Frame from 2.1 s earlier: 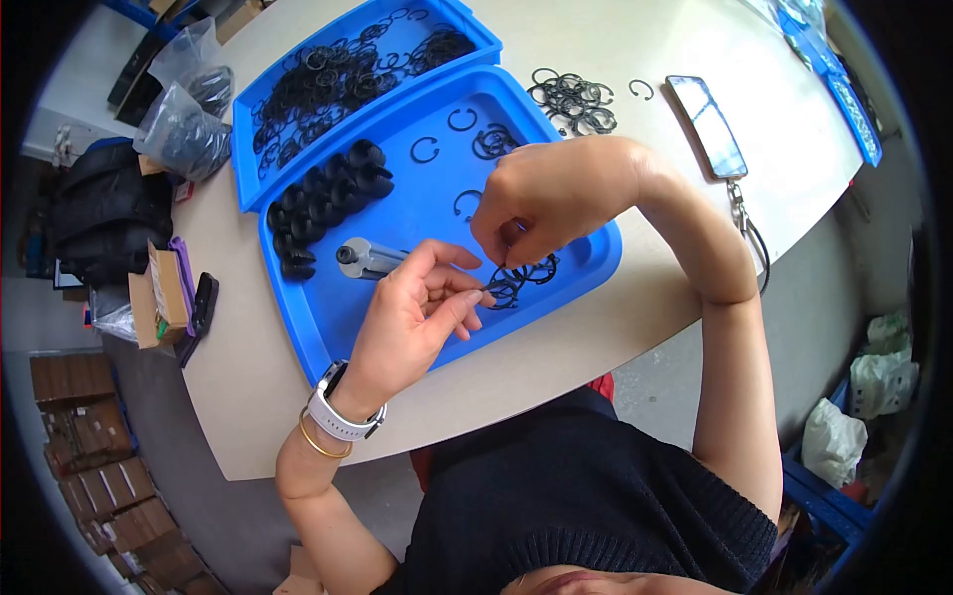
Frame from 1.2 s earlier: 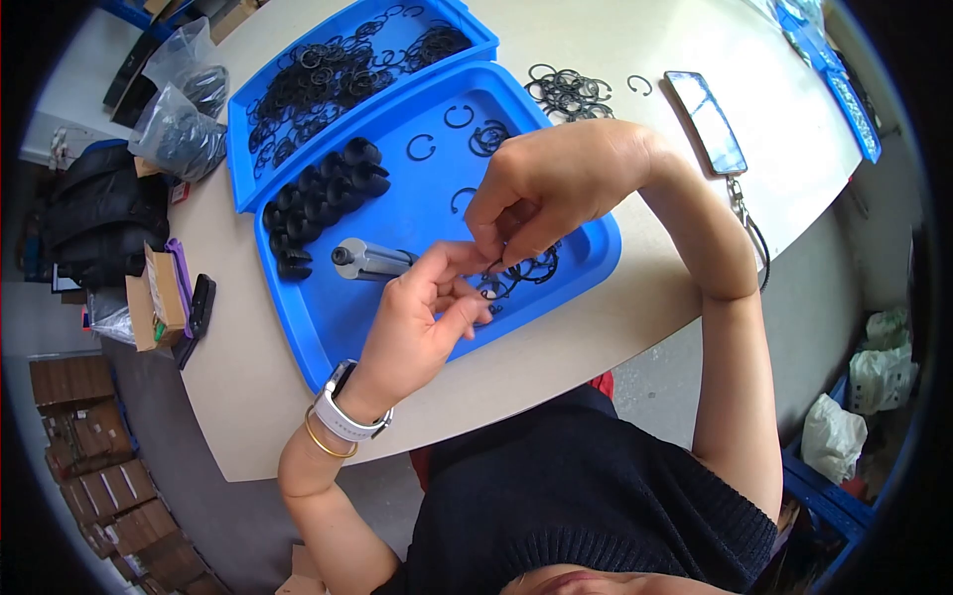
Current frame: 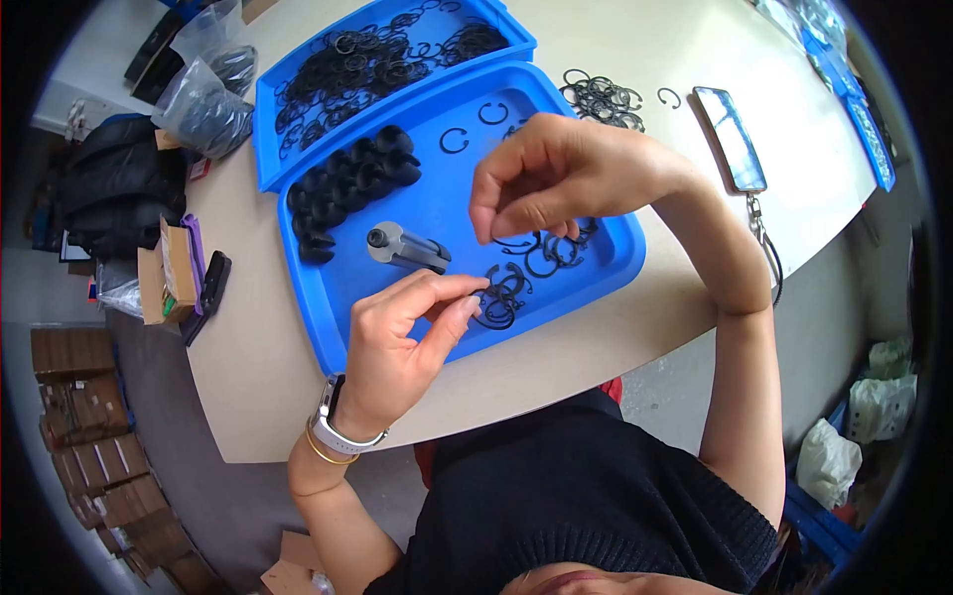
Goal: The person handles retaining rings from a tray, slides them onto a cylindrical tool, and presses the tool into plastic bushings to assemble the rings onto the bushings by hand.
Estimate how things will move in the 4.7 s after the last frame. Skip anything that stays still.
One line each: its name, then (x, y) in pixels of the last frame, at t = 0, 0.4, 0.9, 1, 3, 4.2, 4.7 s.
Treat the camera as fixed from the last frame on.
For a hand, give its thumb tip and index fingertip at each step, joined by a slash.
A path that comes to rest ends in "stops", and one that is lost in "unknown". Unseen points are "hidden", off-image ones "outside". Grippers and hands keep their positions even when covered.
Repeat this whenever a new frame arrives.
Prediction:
black retaining ring: (502, 284) (468, 302) (437, 285) (414, 279) (386, 242) hidden hidden
left hand: (468, 299)/(478, 284) (460, 292)/(455, 268) (458, 323)/(436, 255) (434, 310)/(402, 255) (401, 274)/(371, 210) (431, 301)/(434, 316) (419, 292)/(423, 311)
right hand: (492, 239)/(486, 239) (487, 287)/(488, 275) (460, 272)/(461, 268) (457, 266)/(460, 262) unknown

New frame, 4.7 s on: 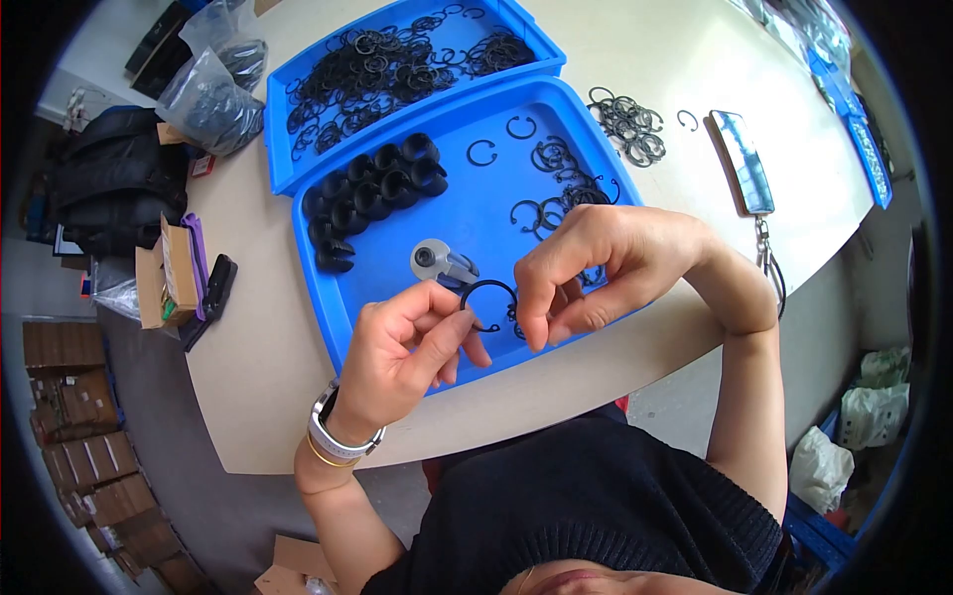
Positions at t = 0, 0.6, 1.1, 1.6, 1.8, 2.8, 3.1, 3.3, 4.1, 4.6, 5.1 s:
black retaining ring: (488, 305) (521, 352) (528, 351) (491, 313) (482, 309) (431, 260) (430, 260) hidden hidden hidden hidden
black retaining ring: hidden hidden hidden hidden hidden hidden hidden (526, 263) (486, 311) (493, 330) (492, 337)
left hand: (467, 313)/(468, 331) (474, 337)/(497, 320) (473, 331)/(504, 317) (504, 337)/(488, 294) (496, 332)/(480, 289) (436, 286)/(409, 208) (438, 290)/(409, 210) (430, 292)/(394, 224) (467, 333)/(467, 332) (477, 355)/(470, 344) (482, 370)/(467, 350)
right hand: (555, 340)/(529, 342) (539, 280)/(522, 284) (520, 328)/(517, 326) (504, 298)/(508, 296) (501, 297)/(506, 295) (512, 275)/(503, 271) (512, 275)/(505, 271) (516, 271)/(501, 261) (507, 301)/(483, 284) (517, 316)/(504, 312) (520, 323)/(496, 314)

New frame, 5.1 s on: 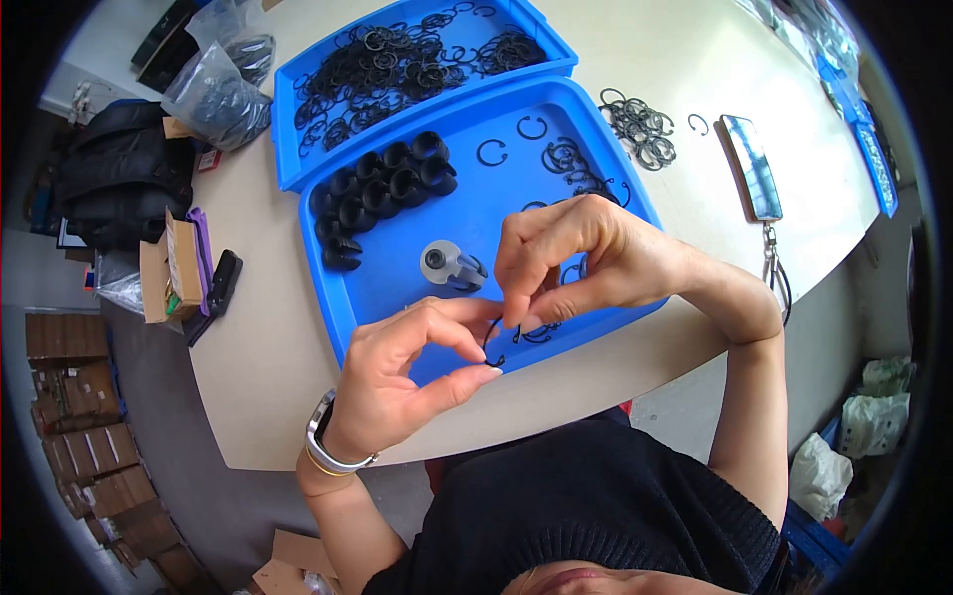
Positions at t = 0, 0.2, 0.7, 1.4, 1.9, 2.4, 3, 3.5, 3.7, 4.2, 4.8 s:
black retaining ring: (502, 341) (492, 322) (489, 314) (444, 267) (442, 264) (442, 262) hidden hidden hidden hidden hidden
tangled bunch of black retaining rings: (538, 323) (538, 323) (538, 323) (538, 323) (538, 323) (538, 323) (538, 323) (538, 323) (538, 323) (530, 324) (564, 318)
left hand: (491, 374)/(477, 354) (487, 358)/(465, 326) (487, 342)/(479, 303) (454, 294)/(418, 223) (454, 291)/(419, 215) (451, 289)/(418, 214) (411, 269)/(383, 218) (397, 254)/(391, 221) (405, 253)/(406, 221) (413, 289)/(418, 246) (432, 284)/(443, 244)
right hand: (531, 328)/(507, 318) (521, 301)/(496, 276) (516, 308)/(499, 268) (519, 292)/(492, 255) (518, 293)/(493, 260) (515, 290)/(494, 261) (515, 265)/(497, 239) (509, 244)/(497, 216) (515, 256)/(506, 236) (534, 334)/(516, 315) (520, 252)/(510, 226)

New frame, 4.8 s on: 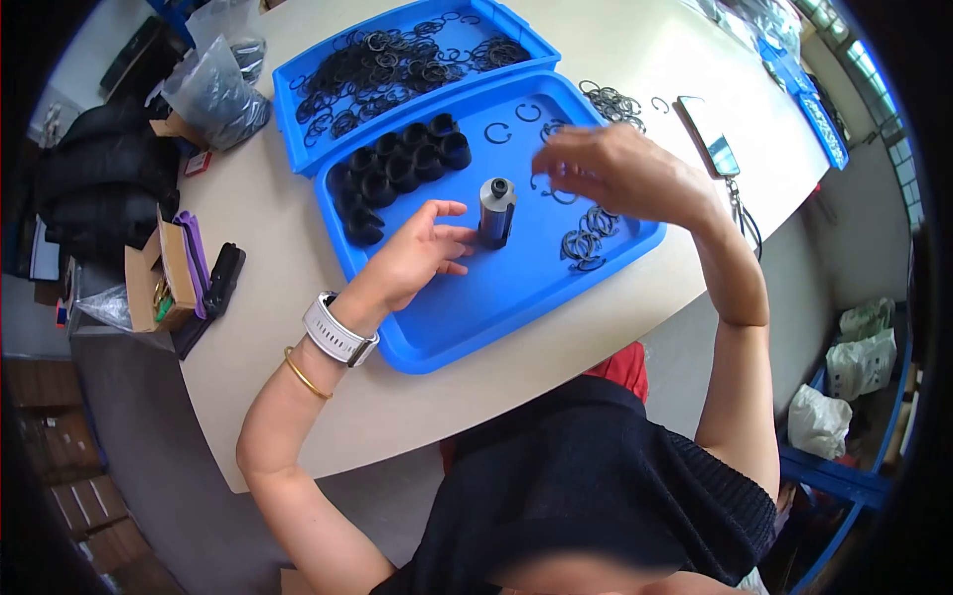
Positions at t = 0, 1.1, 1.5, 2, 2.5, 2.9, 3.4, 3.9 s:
gray metal cylindrical tool: (496, 213) hidden hidden (535, 221) (542, 236) (533, 229) (542, 237) (541, 252)
left hand: (465, 240)/(468, 209) (466, 226)/(470, 200) (464, 228)/(474, 206) (482, 245)/(485, 227) (497, 261)/(496, 236) (500, 255)/(487, 220) (525, 263)/(505, 222) (533, 278)/(513, 227)
right hand: (555, 189)/(543, 171) (498, 229)/(505, 198) (504, 231)/(476, 190) (567, 224)/(544, 204) (570, 246)/(546, 214) (557, 251)/(529, 209) (560, 249)/(523, 217) (560, 261)/(525, 224)

